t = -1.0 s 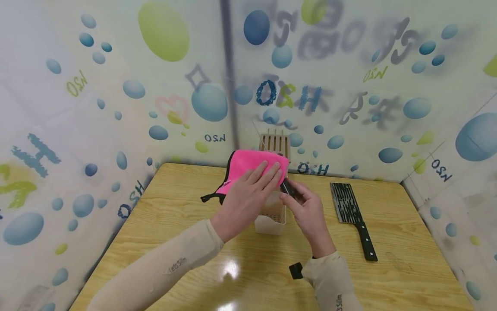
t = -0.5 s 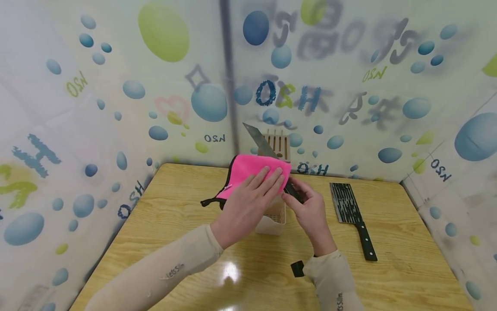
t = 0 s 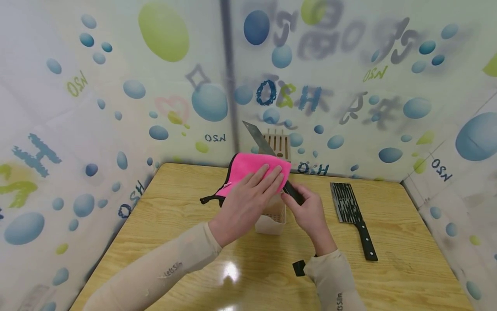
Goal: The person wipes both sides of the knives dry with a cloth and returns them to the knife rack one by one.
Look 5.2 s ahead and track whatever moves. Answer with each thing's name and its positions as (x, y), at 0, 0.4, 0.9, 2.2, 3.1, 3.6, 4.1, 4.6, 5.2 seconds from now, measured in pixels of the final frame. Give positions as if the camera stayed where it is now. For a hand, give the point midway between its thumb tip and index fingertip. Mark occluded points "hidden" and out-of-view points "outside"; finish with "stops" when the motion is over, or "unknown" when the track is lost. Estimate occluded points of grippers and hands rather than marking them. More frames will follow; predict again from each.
pink cloth with black trim: (251, 178) (251, 179) (252, 179) (234, 167) (219, 156) (216, 154) (221, 160) (227, 164) (238, 168)
steel cleaver with black handle: (273, 162) (274, 160) (273, 160) (266, 170) (264, 172) stops
right hand: (280, 189) (281, 188) (281, 191) (276, 195) (272, 198) stops

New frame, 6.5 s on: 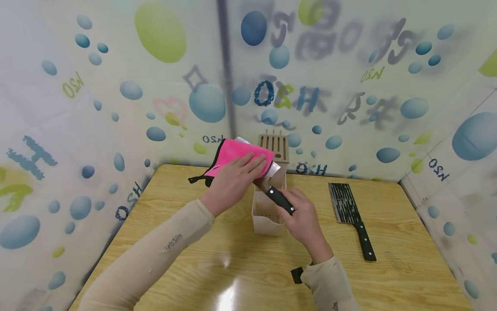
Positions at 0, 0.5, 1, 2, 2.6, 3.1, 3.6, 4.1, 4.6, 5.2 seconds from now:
pink cloth with black trim: (238, 162) (231, 158) (225, 156) (214, 153) (218, 155) (223, 160) (230, 163) (237, 168) (243, 172) (249, 179)
left hand: (254, 170) (246, 163) (238, 158) (227, 152) (231, 158) (237, 161) (244, 166) (252, 174) (257, 180) (266, 191)

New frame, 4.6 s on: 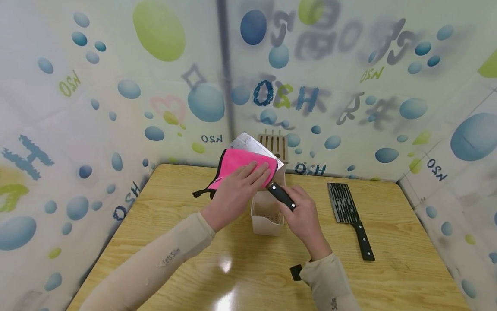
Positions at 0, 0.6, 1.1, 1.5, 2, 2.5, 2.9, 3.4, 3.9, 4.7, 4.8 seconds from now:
pink cloth with black trim: (242, 172) (249, 179) (248, 180) (242, 175) (235, 168) (228, 164) (224, 161) (219, 159) (215, 159) (222, 166) (224, 167)
left hand: (257, 180) (266, 191) (262, 192) (257, 183) (248, 173) (241, 166) (236, 163) (230, 159) (224, 158) (236, 168) (238, 168)

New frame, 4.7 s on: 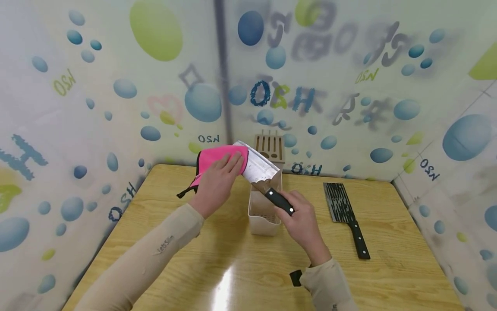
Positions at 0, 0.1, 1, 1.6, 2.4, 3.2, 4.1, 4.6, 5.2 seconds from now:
pink cloth with black trim: (219, 166) (221, 167) (237, 168) (245, 173) (249, 177) (238, 165) (223, 157) (230, 160) (243, 164)
steel cleaver with black handle: (261, 174) (262, 174) (262, 174) (262, 175) (260, 175) (263, 180) stops
left hand: (233, 168) (235, 168) (252, 178) (258, 186) (263, 193) (251, 178) (234, 166) (242, 172) (255, 178)

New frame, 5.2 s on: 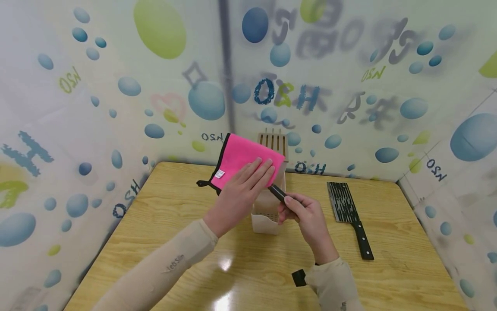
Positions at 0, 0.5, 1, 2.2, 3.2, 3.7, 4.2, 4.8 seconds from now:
pink cloth with black trim: (246, 163) (254, 168) (260, 174) (240, 165) (219, 158) (219, 158) (224, 162) (236, 171)
steel cleaver with black handle: (265, 181) (266, 179) (266, 180) (261, 185) (255, 189) stops
left hand: (258, 177) (267, 183) (271, 188) (251, 173) (225, 159) (224, 159) (231, 166) (243, 176)
right hand: (278, 198) (279, 194) (280, 194) (278, 202) (277, 211) (275, 209) stops

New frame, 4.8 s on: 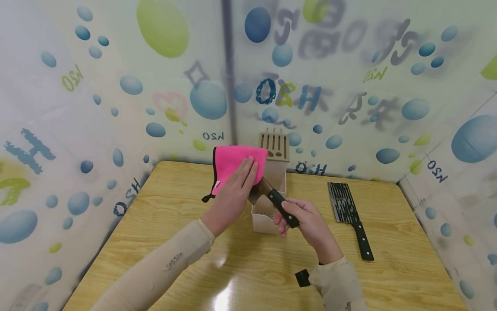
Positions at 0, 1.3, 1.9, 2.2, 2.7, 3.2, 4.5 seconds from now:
pink cloth with black trim: (237, 170) (217, 159) (204, 168) (202, 178) (202, 187) (208, 196) (207, 200)
steel cleaver with black handle: (259, 187) (271, 173) (276, 168) (277, 165) (281, 158) (283, 154) (286, 137)
left hand: (244, 176) (221, 161) (211, 166) (209, 172) (210, 182) (216, 190) (253, 182)
right hand: (274, 208) (291, 193) (297, 184) (299, 181) (304, 172) (308, 162) (311, 137)

